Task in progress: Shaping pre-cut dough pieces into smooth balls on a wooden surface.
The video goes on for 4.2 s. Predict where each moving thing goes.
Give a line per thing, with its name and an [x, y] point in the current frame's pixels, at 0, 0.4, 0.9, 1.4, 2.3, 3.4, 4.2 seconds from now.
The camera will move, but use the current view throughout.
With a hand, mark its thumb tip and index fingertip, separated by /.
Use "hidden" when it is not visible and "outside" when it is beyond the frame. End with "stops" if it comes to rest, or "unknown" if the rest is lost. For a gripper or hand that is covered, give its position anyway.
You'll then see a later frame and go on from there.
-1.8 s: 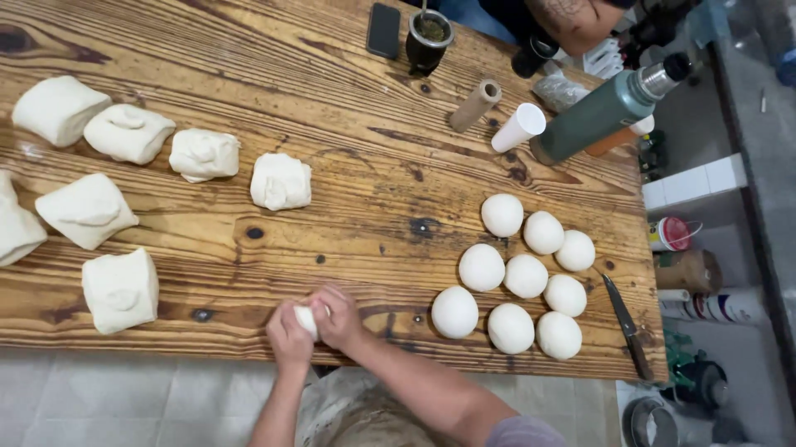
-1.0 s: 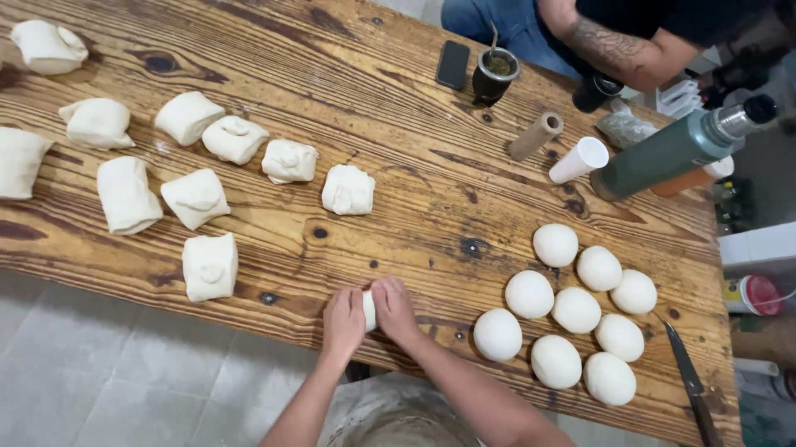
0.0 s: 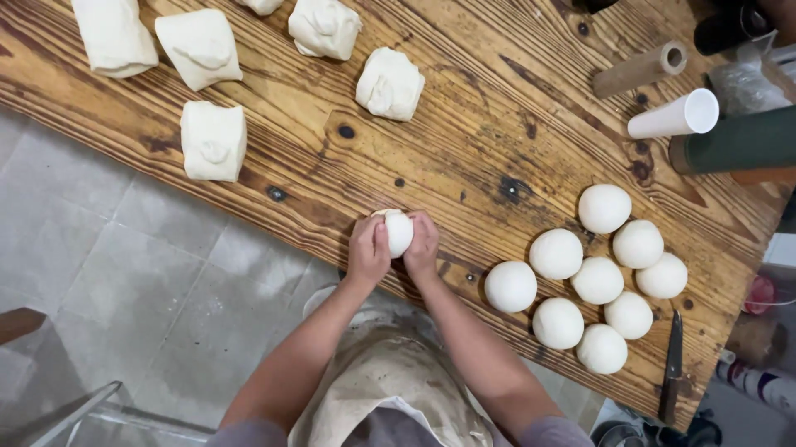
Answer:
white dough piece: [396, 232] [389, 233] [401, 248] [411, 249] [415, 230] [414, 234] [418, 194]
left hand: [384, 216]/[393, 220] [385, 225]/[390, 226] [397, 228]/[395, 236] [411, 227]/[404, 241] [406, 208]/[412, 216] [397, 207]/[406, 217] [410, 185]/[410, 182]
right hand: [418, 213]/[403, 216] [405, 228]/[392, 228] [418, 225]/[409, 238] [429, 225]/[412, 234] [435, 217]/[415, 217] [436, 205]/[423, 215] [426, 185]/[411, 178]

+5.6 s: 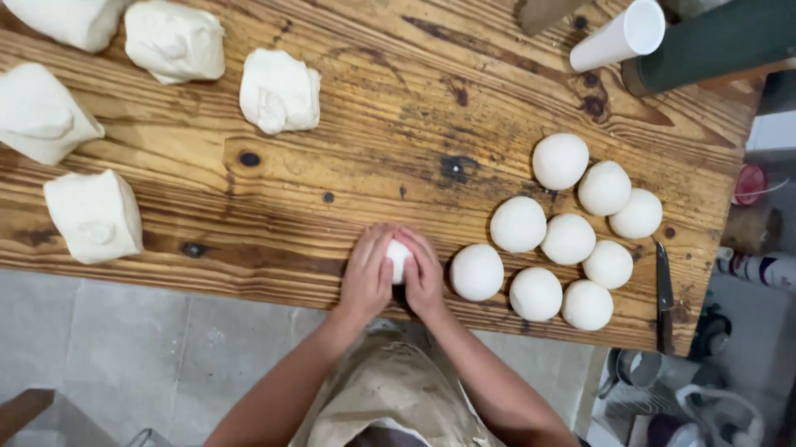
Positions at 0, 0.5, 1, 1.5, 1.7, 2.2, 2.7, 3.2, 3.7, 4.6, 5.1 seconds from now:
white dough piece: [397, 260] [368, 259] [370, 247] [364, 232] [324, 269] [354, 237] [328, 224] [326, 239] [475, 199] [515, 146] [541, 131]
left hand: [392, 254]/[397, 225] [366, 264]/[367, 230] [355, 257]/[358, 222] [347, 235]/[356, 208] [325, 274]/[321, 234] [346, 248]/[345, 214] [293, 210]/[312, 183] [280, 221]/[312, 190] [378, 186]/[407, 170] [306, 225]/[321, 217] [287, 245]/[298, 239]
right hand: [411, 251]/[398, 228] [378, 261]/[369, 233] [361, 255]/[366, 218] [351, 234]/[352, 196] [336, 272]/[333, 234] [347, 245]/[351, 206] [323, 221]/[332, 188] [340, 217]/[330, 194] [525, 188]/[516, 162] [496, 162]/[529, 111] [510, 150]/[551, 112]

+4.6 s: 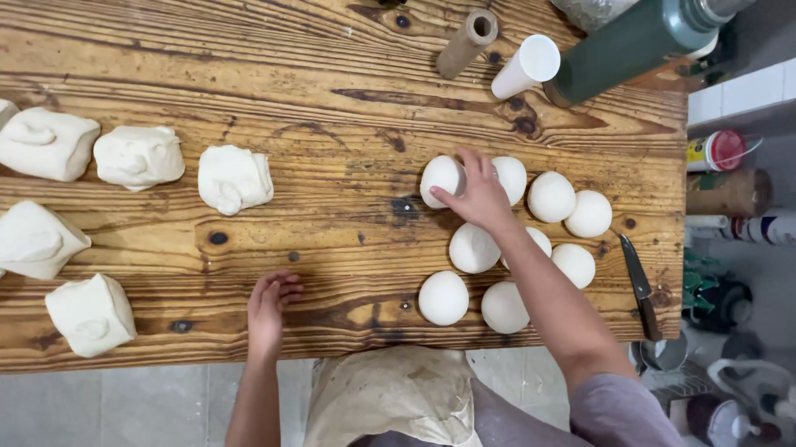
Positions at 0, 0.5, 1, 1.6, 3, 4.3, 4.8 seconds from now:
white dough piece: [443, 181] [464, 163] [445, 168] stops
white dough piece: [235, 179] [235, 179] [235, 179] [234, 176] [213, 219] [304, 279] [315, 249]
left hand: [276, 285]/[289, 274] [263, 305]/[273, 297] [222, 325]/[234, 312] [136, 326]/[150, 305] [182, 229]/[177, 208] [292, 259]/[297, 265] [300, 231]/[303, 235]
right hand: [429, 199]/[449, 149] [443, 184]/[469, 146] [297, 252]/[313, 191] [241, 204]/[252, 188] [233, 195]/[221, 193] [315, 255]/[308, 266] [330, 222]/[322, 230]

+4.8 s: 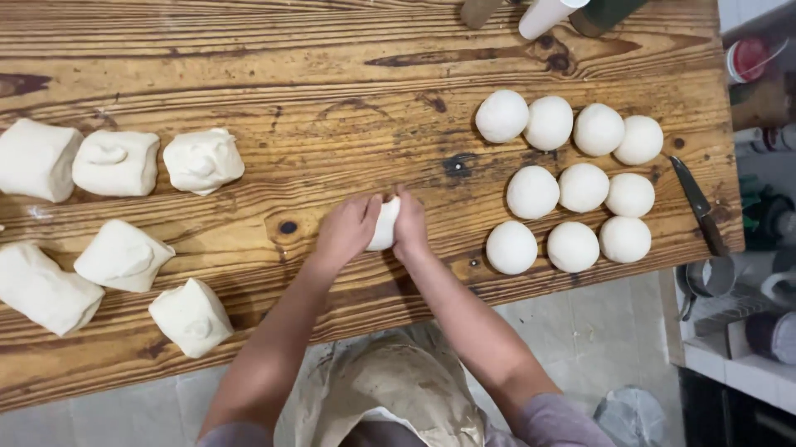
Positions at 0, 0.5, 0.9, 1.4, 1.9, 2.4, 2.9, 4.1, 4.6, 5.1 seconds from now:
white dough piece: [384, 223] [378, 214] [373, 234] [376, 215] [368, 205] [378, 184] [374, 187] [399, 179] [388, 209] [398, 202]
left hand: [380, 203]/[378, 208] [363, 194]/[364, 184] [368, 206]/[371, 210] [356, 195]/[354, 184] [332, 183]/[332, 166] [363, 175]/[356, 157] [352, 180]/[349, 157] [380, 169]/[389, 145] [341, 197]/[357, 170] [381, 184]/[398, 166]
right hand: [395, 195]/[389, 204] [387, 191]/[380, 196] [386, 196]/[378, 207] [384, 186]/[379, 193] [388, 185]/[376, 188] [388, 169]/[379, 164] [386, 156]/[368, 150] [389, 166]/[388, 143] [411, 166]/[396, 143] [414, 186]/[404, 170]

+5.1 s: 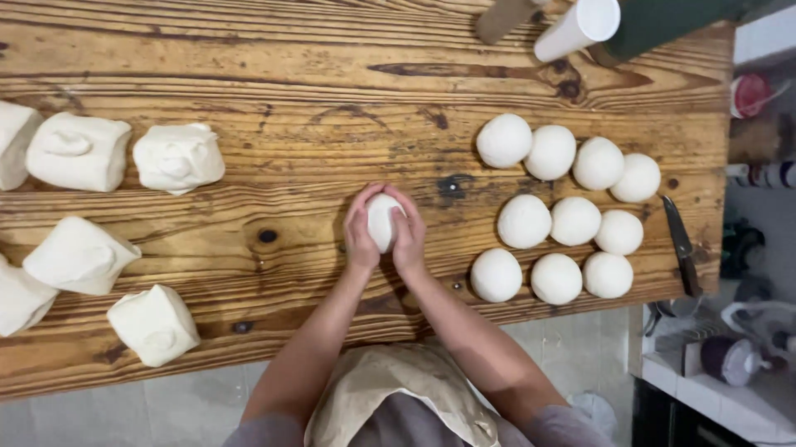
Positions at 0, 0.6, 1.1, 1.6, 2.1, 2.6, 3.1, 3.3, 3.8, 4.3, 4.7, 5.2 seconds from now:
white dough piece: [384, 221] [459, 205] stops
white dough piece: [153, 325] [153, 325] [140, 336] [142, 317] [199, 308] [213, 286] [209, 274] [198, 286] [196, 309] [244, 309] [220, 323] [238, 303]
left hand: [366, 209]/[387, 189] [213, 328]/[224, 312] [114, 369]/[97, 356] [118, 335]/[102, 318] [115, 321]/[133, 306] [135, 291]/[169, 288] [133, 291]/[149, 276] [138, 290]/[163, 288] [150, 307]/[169, 299] [112, 355]/[136, 319] [182, 327]/[197, 318] [131, 344]/[142, 312]
right hand: [402, 212]/[393, 192] [376, 296]/[370, 285] [141, 369]/[126, 359] [136, 312]/[134, 286] [215, 270]/[203, 262] [221, 255]/[202, 258] [208, 249]/[212, 242] [205, 275]/[191, 273] [193, 290]/[188, 298] [256, 287]/[245, 286] [208, 312]/[206, 313] [240, 284]/[227, 291]

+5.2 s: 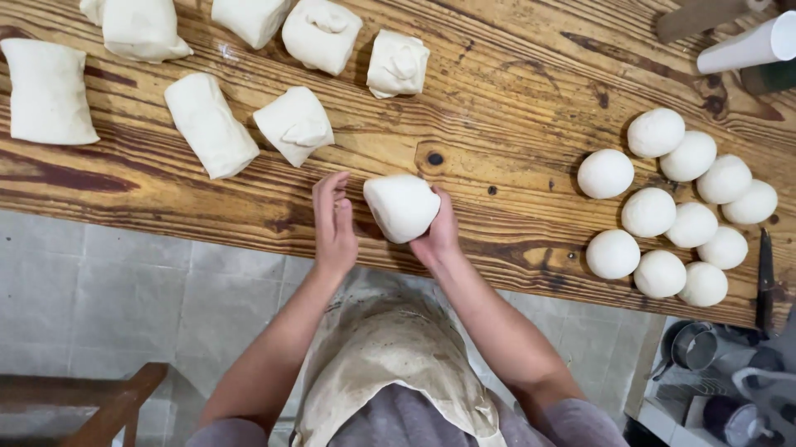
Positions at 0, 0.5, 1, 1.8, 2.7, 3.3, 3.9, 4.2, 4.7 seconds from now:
white dough piece: [400, 207] [388, 171] [411, 230] [422, 233] [426, 248] [440, 234] [441, 252] [448, 244] [442, 200]
left hand: [351, 203]/[357, 180] [391, 183]/[370, 153] [412, 257]/[418, 241] [414, 234]/[410, 223] [421, 259]/[419, 240] [407, 234]/[415, 212] [435, 243]/[434, 242] [433, 223]/[438, 225] [432, 200]/[431, 180]
right hand: [428, 185]/[407, 190] [391, 171]/[388, 137] [412, 259]/[417, 239] [439, 221]/[432, 230] [440, 241]/[437, 237] [465, 210]/[449, 212] [457, 239]/[451, 239] [451, 227]/[446, 231] [463, 205]/[450, 188]

